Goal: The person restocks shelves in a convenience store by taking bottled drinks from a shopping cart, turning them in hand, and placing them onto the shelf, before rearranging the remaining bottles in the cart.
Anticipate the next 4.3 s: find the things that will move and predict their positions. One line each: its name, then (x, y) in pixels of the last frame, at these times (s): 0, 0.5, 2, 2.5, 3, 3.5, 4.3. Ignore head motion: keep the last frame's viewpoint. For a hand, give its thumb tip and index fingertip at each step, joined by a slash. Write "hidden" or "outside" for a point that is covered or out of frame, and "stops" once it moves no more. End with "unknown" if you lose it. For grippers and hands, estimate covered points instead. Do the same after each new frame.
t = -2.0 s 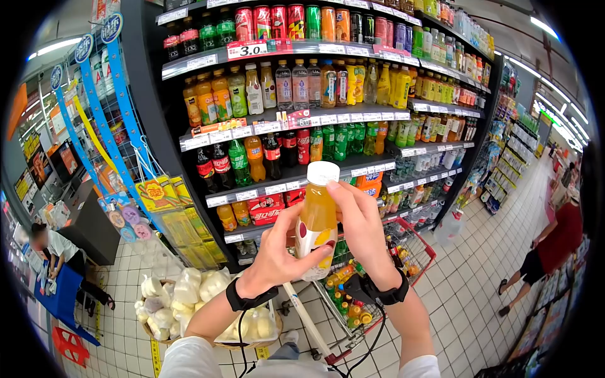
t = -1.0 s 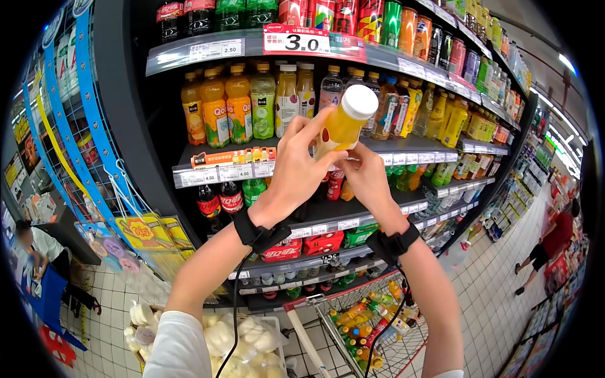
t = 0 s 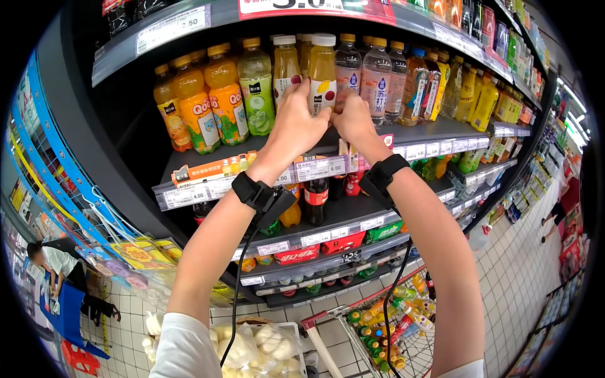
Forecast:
white-capped yellow juice bottle: hidden hidden (419, 318) (419, 318) (417, 318) (421, 312) (470, 321)
left hand: (324, 106)/(306, 76) (335, 113)/(313, 88) (440, 325)/(434, 328) (417, 318)/(413, 324) (425, 317)/(419, 316) (432, 310)/(423, 308) (493, 337)/(486, 330)
right hand: (326, 111)/(335, 102) (329, 109)/(337, 100) (479, 319)/(477, 317) (433, 308)/(433, 306) (425, 322)/(423, 311) (430, 315)/(427, 303) (489, 341)/(483, 332)

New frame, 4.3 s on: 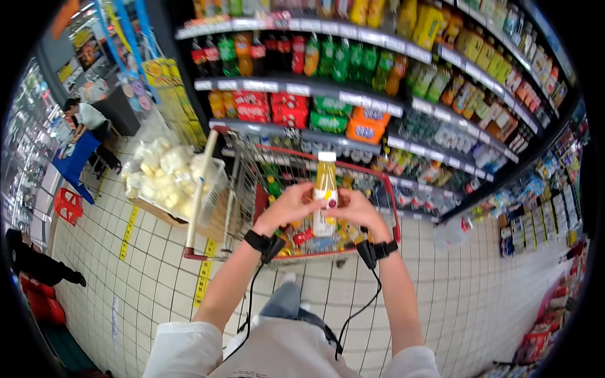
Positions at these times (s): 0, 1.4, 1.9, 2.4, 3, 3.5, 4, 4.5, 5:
white-capped yellow juice bottle: (325, 184) (164, 104) (194, 36) outside outside outside outside stops
left hand: (325, 200)/(325, 189) (135, 117)/(138, 93) (166, 41)/(172, 25) outside outside outside outside outside (157, 46)/(169, 64)
right hand: (325, 212)/(326, 198) (139, 119)/(154, 91) (174, 52)/(188, 36) outside outside outside outside outside (232, 69)/(235, 83)

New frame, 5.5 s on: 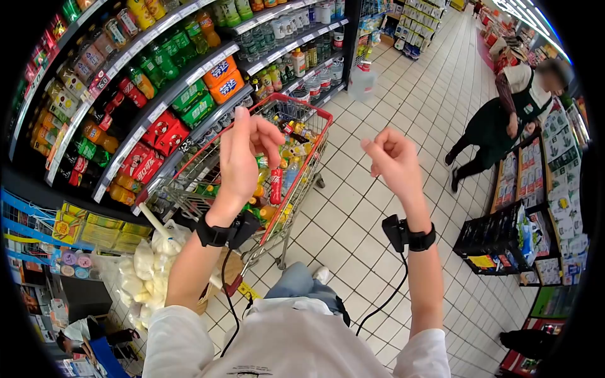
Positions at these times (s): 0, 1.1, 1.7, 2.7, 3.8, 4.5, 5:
white-capped yellow juice bottle: hidden (291, 131) (294, 141) (263, 94) (261, 83) (143, 285) (101, 291)
left hand: (236, 105)/(278, 140) (283, 135)/(288, 143) (293, 140)/(292, 143) (259, 91)/(249, 95) (269, 89)/(243, 78) (160, 296)/(129, 279) (115, 303)/(95, 286)
right hand: (364, 138)/(378, 153) (293, 117)/(299, 117) (295, 143)/(302, 139) (272, 103)/(270, 95) (276, 109)/(260, 92) (176, 291)/(152, 268) (129, 297)/(111, 275)

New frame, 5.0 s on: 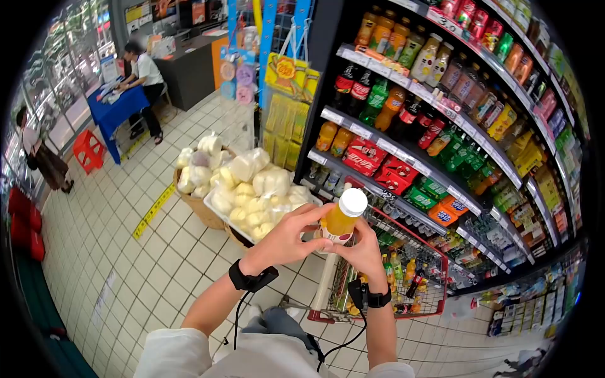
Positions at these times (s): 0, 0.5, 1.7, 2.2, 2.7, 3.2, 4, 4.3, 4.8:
white-capped yellow juice bottle: (439, 65) (439, 65) (439, 65) (439, 65) (429, 57) (430, 58) (453, 66) (470, 82) (470, 86)
white-capped yellow juice bottle: (340, 220) (388, 104) (399, 40) stops
left hand: (329, 241)/(333, 201) (386, 103)/(392, 73) (394, 40)/(392, 33) (397, 38)/(394, 34) (417, 43)/(415, 41) (415, 50)/(414, 48) (445, 67)/(444, 59) (463, 85)/(464, 77) (463, 92)/(465, 84)
right hand: (324, 245)/(336, 213) (386, 104)/(402, 79) (393, 43)/(403, 39) (397, 43)/(405, 43) (431, 47)/(438, 53) (426, 52)/(433, 57) (446, 65)/(458, 68) (465, 82)/(476, 85) (468, 84)/(478, 87)

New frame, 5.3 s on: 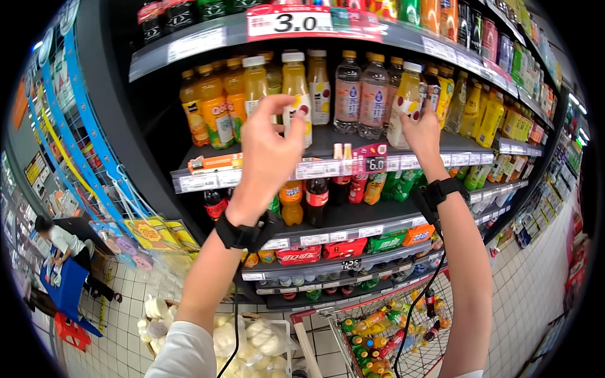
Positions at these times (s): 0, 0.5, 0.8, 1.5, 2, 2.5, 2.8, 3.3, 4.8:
white-capped yellow juice bottle: (405, 106) (403, 105) (403, 105) (403, 105) (403, 105) (403, 105) (403, 105) (403, 105) (336, 96)
white-capped yellow juice bottle: (256, 93) (257, 99) (257, 98) (309, 76) (341, 91) (326, 92) (323, 87) (323, 88) (316, 83)
left hand: (301, 110)/(292, 100) (247, 123)/(234, 105) (249, 121)/(243, 108) (305, 110)/(285, 71) (330, 121)/(324, 93) (323, 132)/(322, 106) (331, 136)/(321, 107) (332, 137)/(328, 110) (323, 168)/(324, 132)
right hand: (398, 110)/(415, 98) (241, 115)/(263, 97) (244, 112)/(266, 102) (307, 105)/(334, 72) (335, 104)/(356, 90) (325, 106)/(340, 93) (329, 109)/(338, 91) (349, 109)/(351, 97) (322, 118)/(351, 92)

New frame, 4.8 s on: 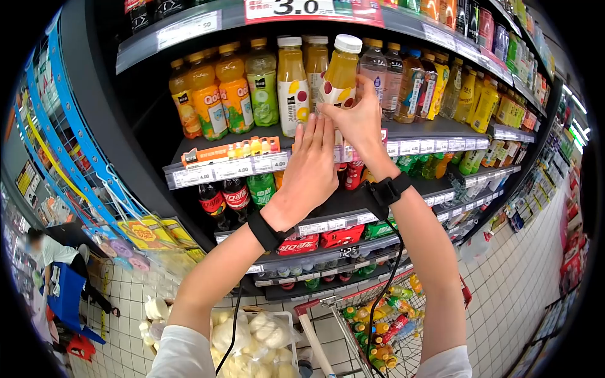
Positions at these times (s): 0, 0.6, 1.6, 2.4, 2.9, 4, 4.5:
white-capped yellow juice bottle: (338, 81) (322, 86) hidden hidden hidden hidden hidden
left hand: (327, 156)/(327, 118) (320, 155)/(318, 118) outside (496, 366)/(494, 367) (450, 329)/(451, 330) (412, 320)/(407, 318) (403, 323)/(394, 315)
right hand: (324, 104)/(353, 77) (312, 101)/(330, 77) (521, 330)/(514, 339) (512, 352)/(510, 360) (495, 311)/(496, 317) (415, 310)/(414, 313) (404, 311)/(409, 316)

